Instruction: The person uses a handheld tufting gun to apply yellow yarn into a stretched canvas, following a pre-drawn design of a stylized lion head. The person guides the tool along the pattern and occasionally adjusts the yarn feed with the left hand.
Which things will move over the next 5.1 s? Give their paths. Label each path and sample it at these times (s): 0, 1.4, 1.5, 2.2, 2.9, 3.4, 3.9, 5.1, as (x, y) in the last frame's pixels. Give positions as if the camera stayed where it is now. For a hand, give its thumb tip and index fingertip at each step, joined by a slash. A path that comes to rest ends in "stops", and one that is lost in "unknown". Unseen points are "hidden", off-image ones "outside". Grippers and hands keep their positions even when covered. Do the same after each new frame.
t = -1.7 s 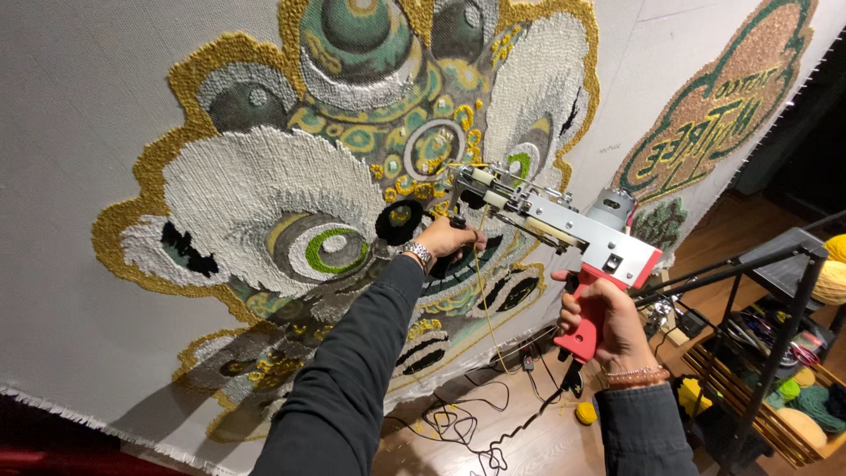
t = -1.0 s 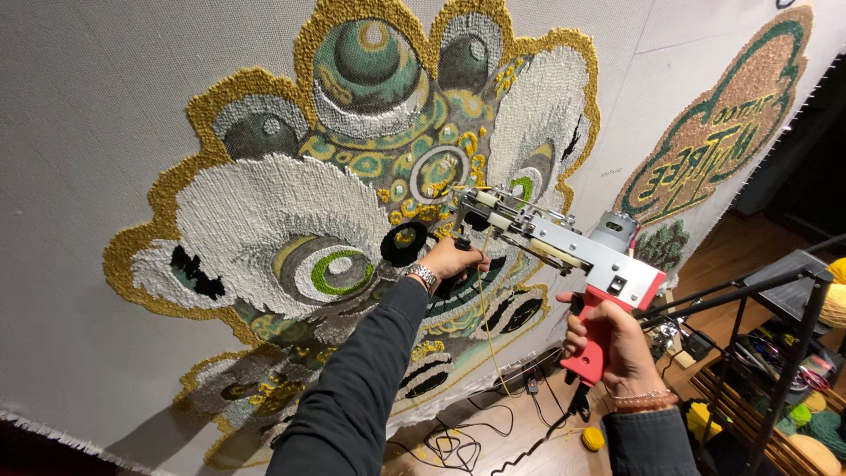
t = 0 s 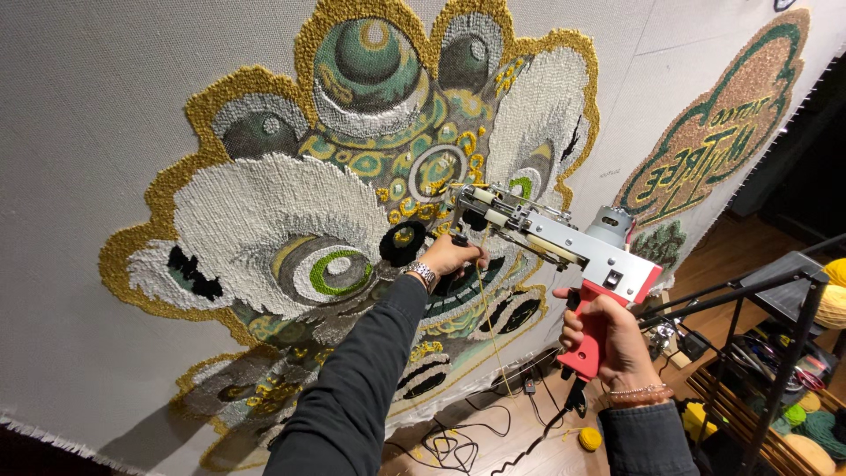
red and silver tufting gun: (571, 247) (535, 229) (534, 227) (541, 225) (587, 243) (601, 249) (604, 263) (580, 251)
left hand: (481, 251)/(483, 257) (439, 216)/(422, 223) (439, 217)/(422, 224) (448, 211)/(431, 222) (507, 237)/(513, 230) (519, 239)/(517, 240) (444, 185)/(452, 186) (504, 248)/(501, 254)
right hand: (585, 307)/(557, 295) (528, 279)/(515, 275) (529, 278)/(516, 275) (537, 275)/(524, 273) (608, 303)/(580, 294) (628, 313)/(620, 324) (619, 336)/(591, 319) (599, 312)/(569, 300)

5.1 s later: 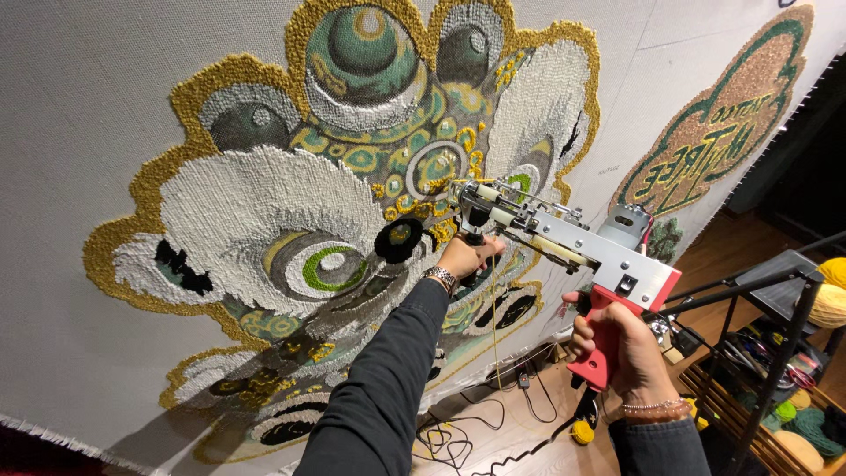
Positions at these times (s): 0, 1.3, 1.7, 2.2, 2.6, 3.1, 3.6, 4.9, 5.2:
red and silver tufting gun: (579, 249) (533, 219) (534, 217) (532, 213) (519, 215) (508, 221) (507, 222) (506, 222) (516, 217)
left hand: (502, 244)/(499, 251) (449, 211)/(434, 225) (450, 208)/(437, 220) (456, 204)/(432, 215) (453, 199)/(432, 210) (437, 203)/(431, 205) (433, 190)/(438, 204) (428, 184)/(443, 184) (434, 180)/(449, 188)
right hand: (597, 311)/(567, 299) (524, 267)/(514, 268) (528, 271)/(516, 269) (531, 267)/(527, 272) (522, 276)/(530, 258) (518, 281)/(526, 257) (527, 280)/(533, 269) (534, 281)/(539, 255) (548, 274)/(549, 246)

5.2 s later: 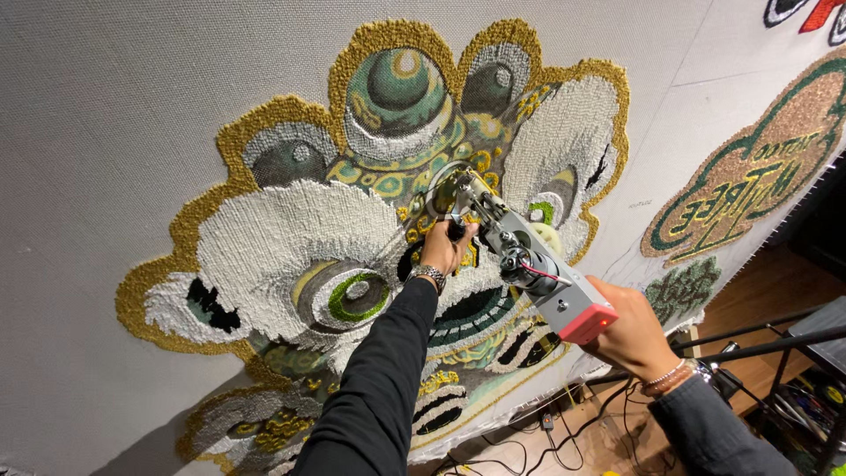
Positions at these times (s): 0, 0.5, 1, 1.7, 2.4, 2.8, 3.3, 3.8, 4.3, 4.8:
red and silver tufting gun: (535, 260) (541, 260) (545, 259) (556, 262) (565, 256) (594, 264) (636, 291) (509, 290) (449, 325) (432, 335)
left hand: (451, 218)/(466, 227) (472, 224)/(470, 232) (478, 225)/(470, 233) (478, 228)/(459, 233) (471, 235)/(458, 233) (509, 254)/(504, 264) (529, 276)/(530, 285) (430, 310)/(432, 310) (380, 362)/(380, 362) (362, 375)/(361, 374)
right hand: (572, 323)/(572, 294) (581, 328)/(582, 284) (587, 320)/(585, 272) (618, 292)/(601, 254) (628, 248)/(604, 226) (660, 293)/(628, 229) (672, 347)/(653, 321) (604, 276)/(560, 260) (458, 240)/(440, 196) (434, 228)/(425, 181)

